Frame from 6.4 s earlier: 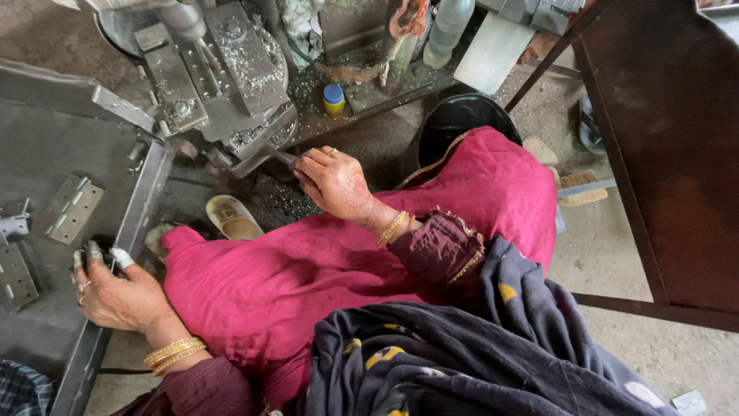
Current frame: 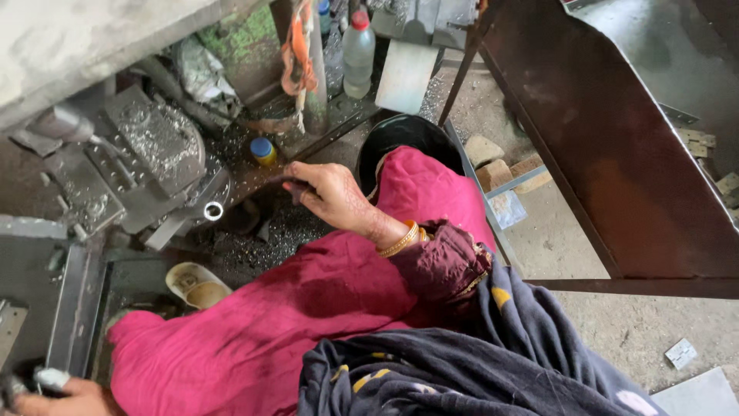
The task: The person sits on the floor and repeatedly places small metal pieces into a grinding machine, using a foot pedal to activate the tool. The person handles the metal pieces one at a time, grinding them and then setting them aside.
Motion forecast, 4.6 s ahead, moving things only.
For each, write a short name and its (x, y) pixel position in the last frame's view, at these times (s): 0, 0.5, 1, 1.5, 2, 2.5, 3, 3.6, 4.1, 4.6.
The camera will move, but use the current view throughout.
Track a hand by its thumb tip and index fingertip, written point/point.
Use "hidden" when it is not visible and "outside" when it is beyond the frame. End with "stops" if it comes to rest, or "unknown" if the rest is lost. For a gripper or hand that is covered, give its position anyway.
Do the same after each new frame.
bent metal lever handle: (203, 201) (203, 201) (203, 201) (203, 201) (203, 201) (203, 201) (203, 201) (188, 213) (237, 239) (233, 235)
left hand: (64, 381)/(38, 390) (53, 397)/(29, 400) (54, 385)/(29, 390) (46, 368)/(11, 379) (53, 373)/(16, 385) (50, 369)/(19, 379) (55, 365)/(23, 374) (56, 371)/(16, 377) (63, 323)/(42, 303) (182, 241)/(164, 220)
right hand: (295, 197)/(284, 182) (286, 201)/(280, 191) (286, 201)/(278, 194) (287, 272)/(283, 267) (299, 400)/(285, 398) (280, 321)/(263, 317) (270, 299)/(253, 288) (208, 223)/(194, 216) (263, 254)/(244, 230) (259, 254)/(237, 229)

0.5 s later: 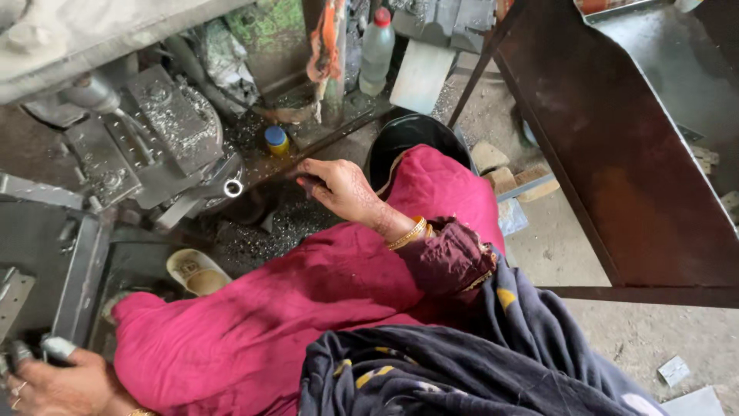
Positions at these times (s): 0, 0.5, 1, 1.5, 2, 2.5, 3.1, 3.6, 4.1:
bent metal lever handle: (222, 185) (222, 185) (222, 185) (222, 185) (222, 185) (222, 185) (206, 189) (249, 221) (245, 217)
left hand: (55, 359)/(31, 359) (57, 346)/(32, 349) (50, 329)/(15, 336) (56, 335)/(19, 343) (54, 331)/(22, 337) (59, 327)/(27, 332) (59, 333)/(20, 335) (74, 285)/(56, 262) (196, 217)/(181, 193)
right hand: (305, 185)/(300, 175) (303, 187)/(297, 179) (298, 256)/(295, 252) (301, 383)/(288, 379) (287, 304)/(270, 299) (278, 282)/(263, 269) (227, 199)/(214, 190) (274, 238)/(258, 212) (271, 237)/(252, 210)

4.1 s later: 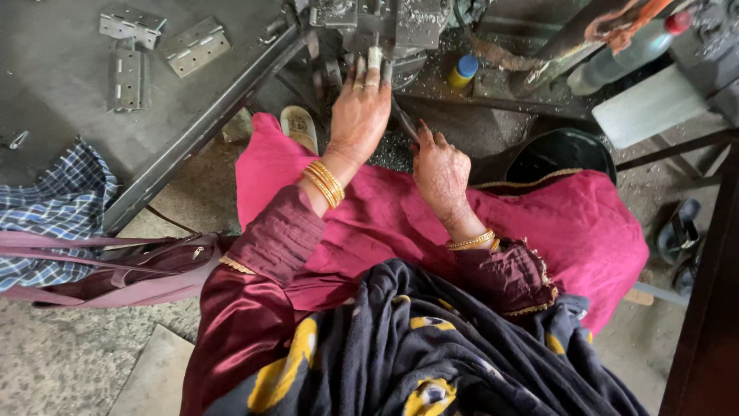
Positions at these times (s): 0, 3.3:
bent metal lever handle: (405, 120) (388, 139)
left hand: (377, 90)/(382, 61) (351, 14)/(347, 0)
right hand: (418, 152)/(423, 118) (395, 164)/(405, 157)

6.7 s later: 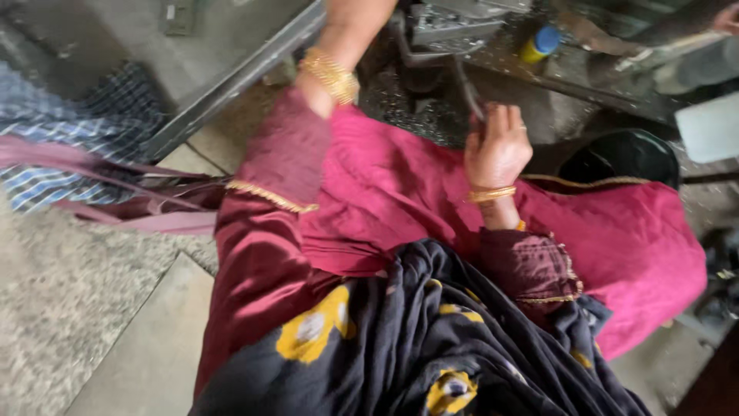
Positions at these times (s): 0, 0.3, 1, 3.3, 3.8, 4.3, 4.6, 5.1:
bent metal lever handle: (469, 92) (475, 93) (479, 98) (462, 116) (448, 118) (457, 124) (473, 109) (472, 107)
right hand: (475, 122)/(485, 108) (486, 118)/(492, 112) (487, 124)/(491, 119) (452, 130)/(469, 128) (451, 139)/(468, 128) (455, 156)/(467, 150) (473, 138)/(487, 126) (472, 138)/(482, 129)

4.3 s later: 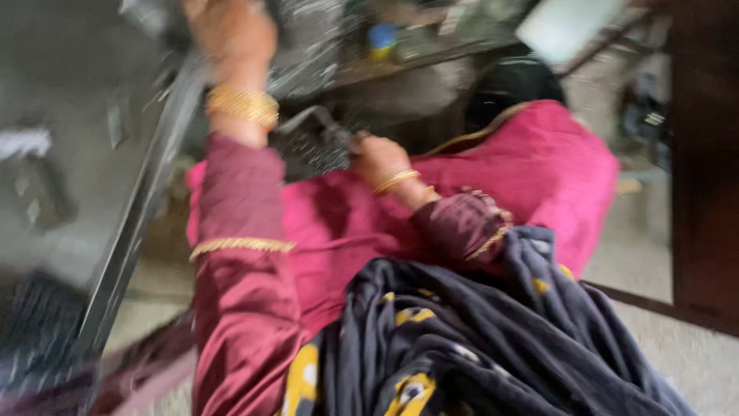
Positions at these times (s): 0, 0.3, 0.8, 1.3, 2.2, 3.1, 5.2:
bent metal lever handle: (338, 132) (335, 117) (334, 115) (333, 114) (332, 109) (333, 110) (333, 123)
steel hinge with holes: hidden (277, 24) (274, 6) (271, 17) (269, 13) (273, 15) hidden
left hand: (252, 6)/(252, 3) (297, 76)/(267, 55) (283, 17)/(271, 0) (289, 48)/(261, 26) (282, 67)/(267, 50) (283, 66)/(264, 40) unknown
right hand: (352, 159)/(360, 148) (350, 140)/(355, 124) (350, 140)/(352, 129) (350, 138)/(352, 127) (353, 142)/(353, 125) (350, 138)/(353, 125) (346, 141)/(354, 133)

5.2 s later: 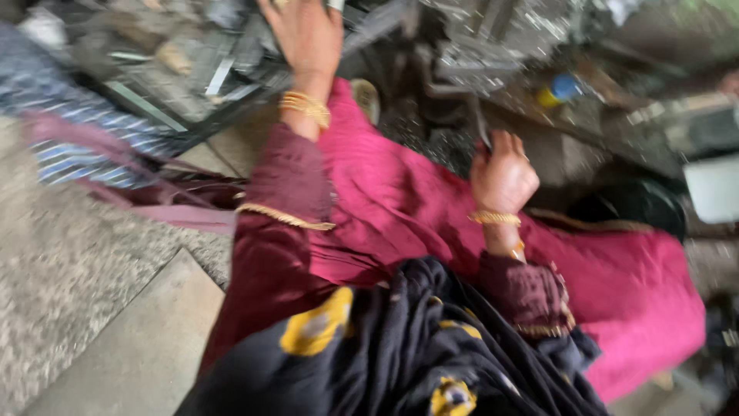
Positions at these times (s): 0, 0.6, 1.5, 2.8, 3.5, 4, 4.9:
bent metal lever handle: (479, 120) (473, 124) (487, 125) (472, 116) (469, 130) (469, 128) (502, 112)
right hand: (480, 142)/(492, 139) (477, 156)/(489, 136) (482, 158)/(493, 158) (469, 141)/(489, 146) (455, 158)/(475, 161) (462, 171)/(465, 169) (492, 143)/(500, 139)

